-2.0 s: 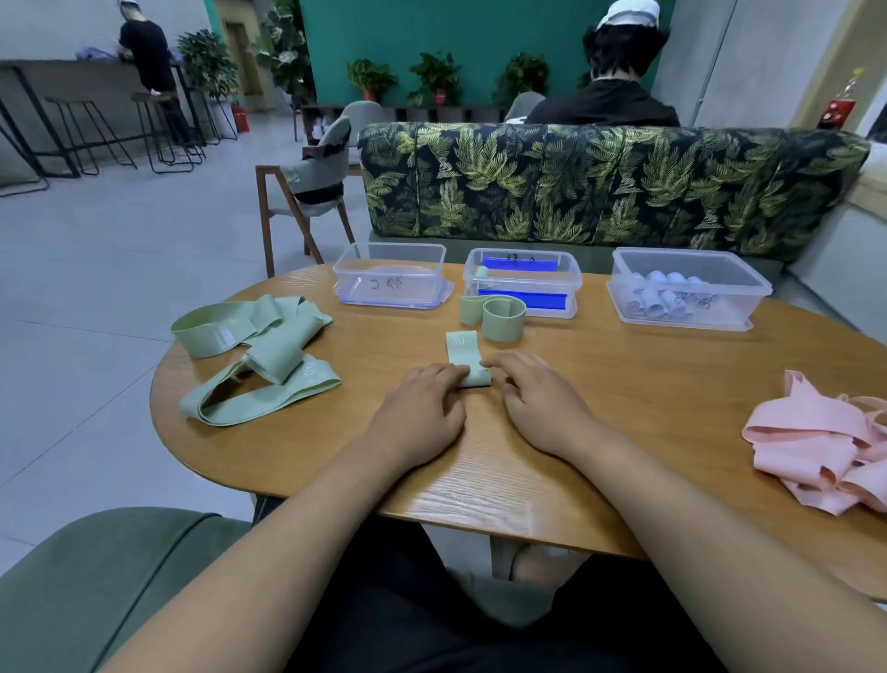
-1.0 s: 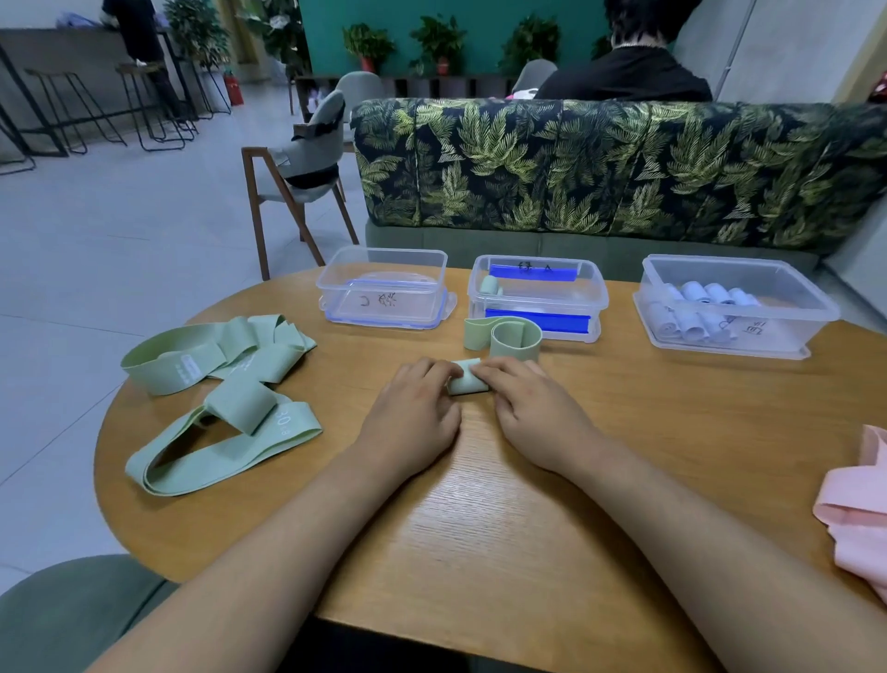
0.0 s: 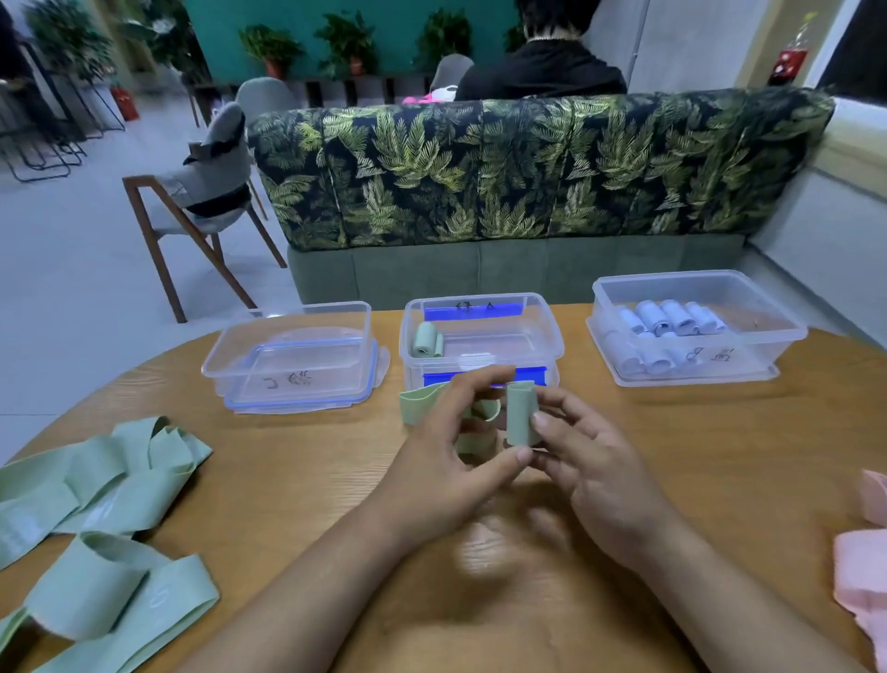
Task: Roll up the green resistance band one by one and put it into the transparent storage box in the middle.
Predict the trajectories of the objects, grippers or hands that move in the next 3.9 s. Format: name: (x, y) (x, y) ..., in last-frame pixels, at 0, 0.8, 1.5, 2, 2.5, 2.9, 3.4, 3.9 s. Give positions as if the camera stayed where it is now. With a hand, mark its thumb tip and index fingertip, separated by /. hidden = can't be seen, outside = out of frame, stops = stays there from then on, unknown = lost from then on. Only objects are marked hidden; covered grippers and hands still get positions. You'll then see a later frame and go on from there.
green resistance band: (521, 413) (527, 428) (469, 322) (452, 339) stops
green resistance band: (432, 407) (432, 407) (432, 407) (432, 407) (432, 407) (432, 407) (460, 418) (462, 417)
left hand: (524, 449)/(511, 374) (526, 455)/(540, 386) (424, 367)/(429, 315) (397, 384)/(422, 348) (397, 385)/(421, 351) (394, 381)/(421, 349) (407, 409)/(412, 381) (401, 405)/(409, 381)
right hand: (530, 416)/(516, 399) (518, 438)/(532, 416) (468, 325)/(481, 326) (446, 333)/(465, 335) (441, 329)/(468, 331) (459, 317)/(462, 323) (469, 384)/(462, 384) (485, 336)/(461, 347)

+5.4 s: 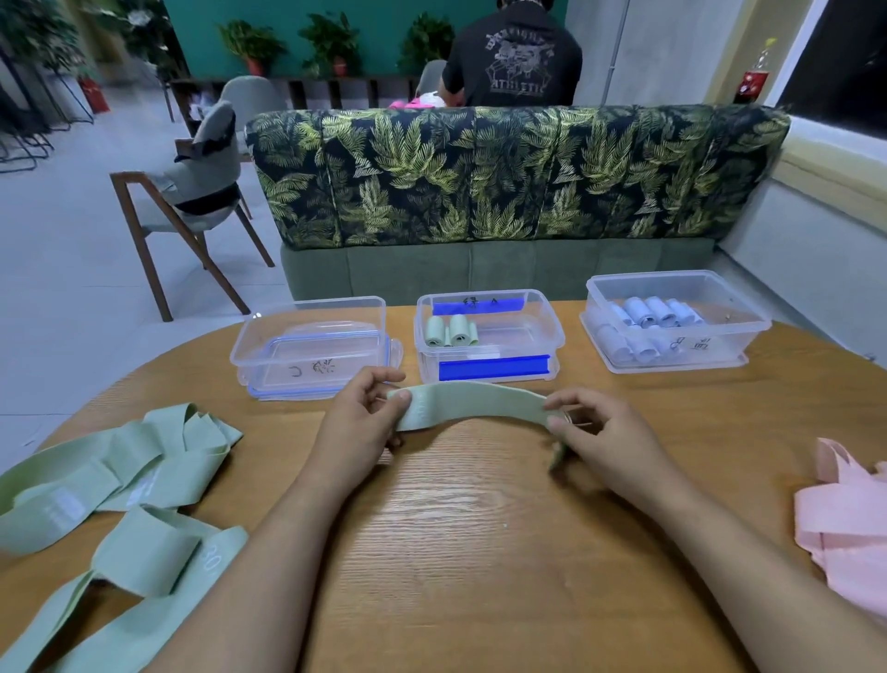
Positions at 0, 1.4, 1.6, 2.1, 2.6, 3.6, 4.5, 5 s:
green resistance band: (475, 401) (500, 555) (504, 565) (505, 574) (503, 573) (500, 566) (495, 545) (489, 530)
left hand: (405, 393)/(403, 380) (466, 614)/(481, 584) (462, 656)/(486, 626) outside outside outside outside/(512, 620) (492, 668)/(504, 592)
right hand: (555, 420)/(547, 407) outside/(549, 667) outside outside outside outside (577, 655)/(532, 638) (559, 627)/(515, 584)

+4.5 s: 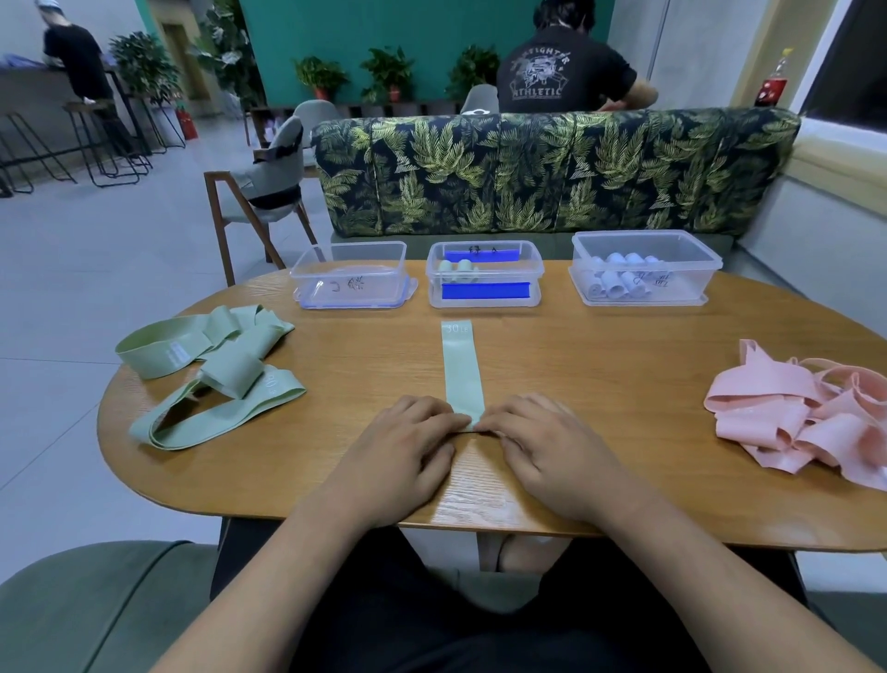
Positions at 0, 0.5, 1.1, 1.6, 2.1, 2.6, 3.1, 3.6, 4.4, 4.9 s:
green resistance band: (463, 382) (461, 375) (461, 367) (461, 366) (462, 366) (462, 363) (461, 363) (461, 356) (459, 345) (459, 336)
left hand: (451, 444)/(467, 417) (448, 440)/(464, 405) (443, 421)/(461, 388) (437, 388)/(454, 379) (434, 382)/(469, 370) (435, 358)/(461, 337) (444, 402)/(463, 390) (447, 391)/(460, 363) (440, 383)/(454, 358) (442, 359)/(446, 329)
right hand: (509, 440)/(479, 427) (499, 424)/(473, 403) (507, 417)/(474, 392) (501, 407)/(472, 385) (500, 399)/(470, 380) (496, 393)/(469, 379) (495, 389)/(469, 376) (502, 391)/(477, 371) (492, 367)/(471, 341) (501, 361)/(476, 339)

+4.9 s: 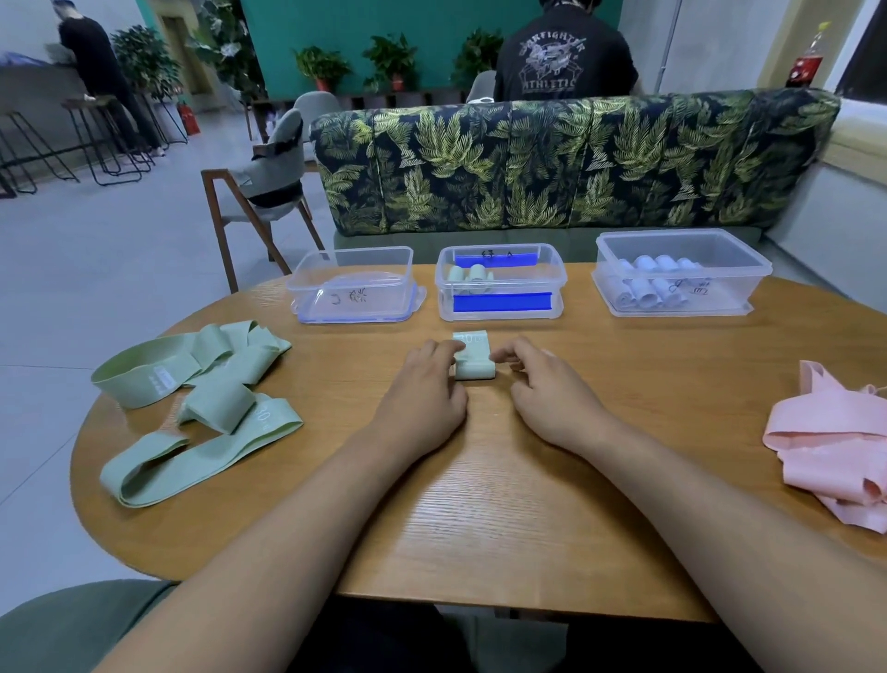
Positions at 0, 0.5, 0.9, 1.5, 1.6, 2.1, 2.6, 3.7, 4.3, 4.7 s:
green resistance band: (474, 358) (471, 349) (469, 344) (468, 340) (468, 340) (466, 341) (464, 332) (458, 324) (461, 334) (466, 332)
left hand: (456, 385)/(459, 350) (451, 383)/(452, 350) (454, 373)/(452, 343) (467, 375)/(453, 337) (460, 374)/(454, 338) (454, 339)/(451, 346) (459, 343)/(462, 320) (457, 323)/(447, 300) (476, 351)/(468, 303) (476, 351)/(469, 304)
right hand: (523, 388)/(494, 362) (522, 381)/(488, 349) (506, 363)/(482, 329) (495, 352)/(480, 334) (493, 348)/(479, 334) (480, 325)/(479, 337) (479, 316)/(479, 315) (478, 320)/(462, 315) (463, 322)/(457, 327) (464, 328)/(464, 326)

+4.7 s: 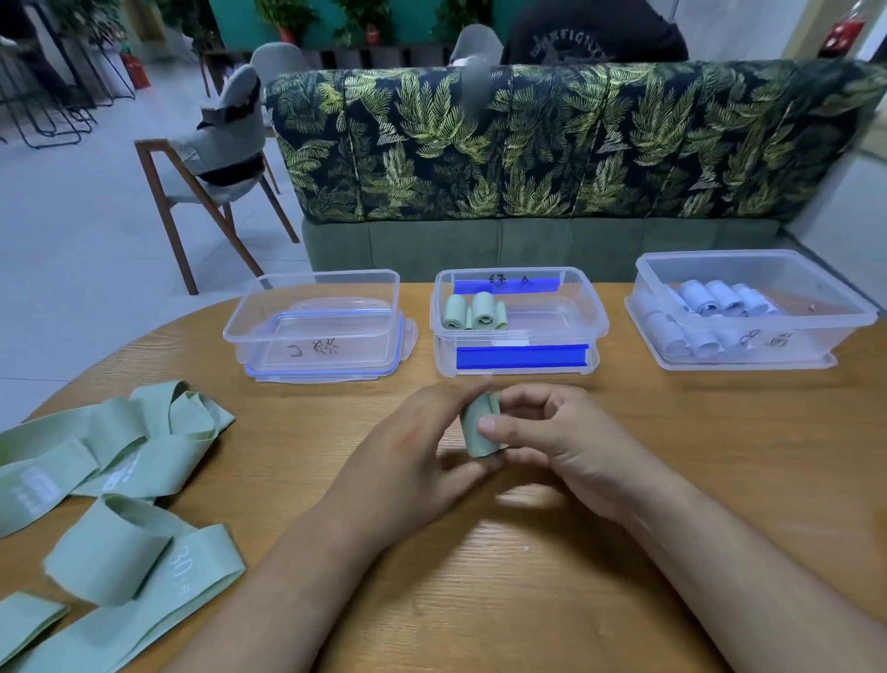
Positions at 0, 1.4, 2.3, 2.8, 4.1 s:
green resistance band: (482, 425) (517, 314) (511, 310) stops
green resistance band: (109, 550) (109, 550) (109, 550) (109, 550) (259, 441)
left hand: (498, 457)/(487, 384) (467, 363)/(465, 329) (461, 366)/(465, 329) (441, 379)/(444, 337) (261, 448)/(246, 407)
right hand: (482, 427)/(478, 411) (503, 305)/(528, 306) (543, 301)/(519, 309) (535, 289)/(507, 295) (292, 458)/(285, 457)

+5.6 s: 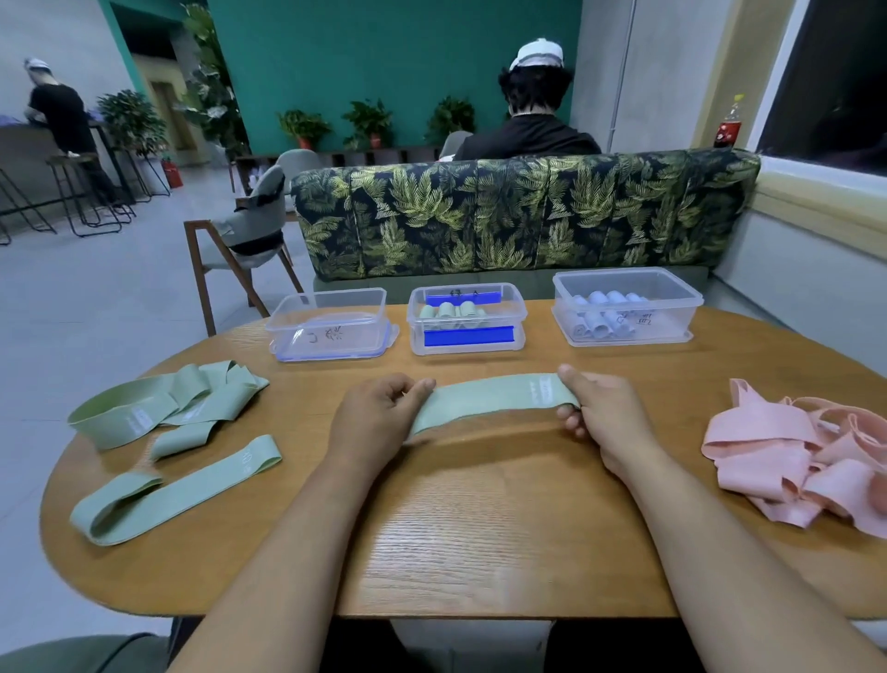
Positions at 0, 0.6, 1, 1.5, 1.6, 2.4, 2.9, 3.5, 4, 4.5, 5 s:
green resistance band: (493, 395) (475, 408) (478, 406) (470, 406) (471, 405) (457, 408) (504, 390) (485, 412) (480, 440) (480, 440) (483, 448)
left hand: (426, 382)/(420, 404) (456, 433)/(439, 413) (453, 422)/(443, 414) (437, 395)/(434, 406) (433, 390)/(428, 404) (411, 376)/(421, 374) (444, 435)/(444, 416) (438, 425)/(455, 424) (440, 422)/(449, 411) (453, 493)/(455, 485) (470, 541)/(479, 505)
right hand: (562, 367)/(548, 390) (544, 404)/(531, 380) (511, 420)/(498, 406) (500, 397)/(506, 361) (505, 400)/(516, 360) (496, 418)/(479, 383) (586, 380)/(579, 346) (552, 395)/(544, 400) (512, 473)/(502, 477) (522, 474)/(508, 469) (513, 532)/(503, 513)

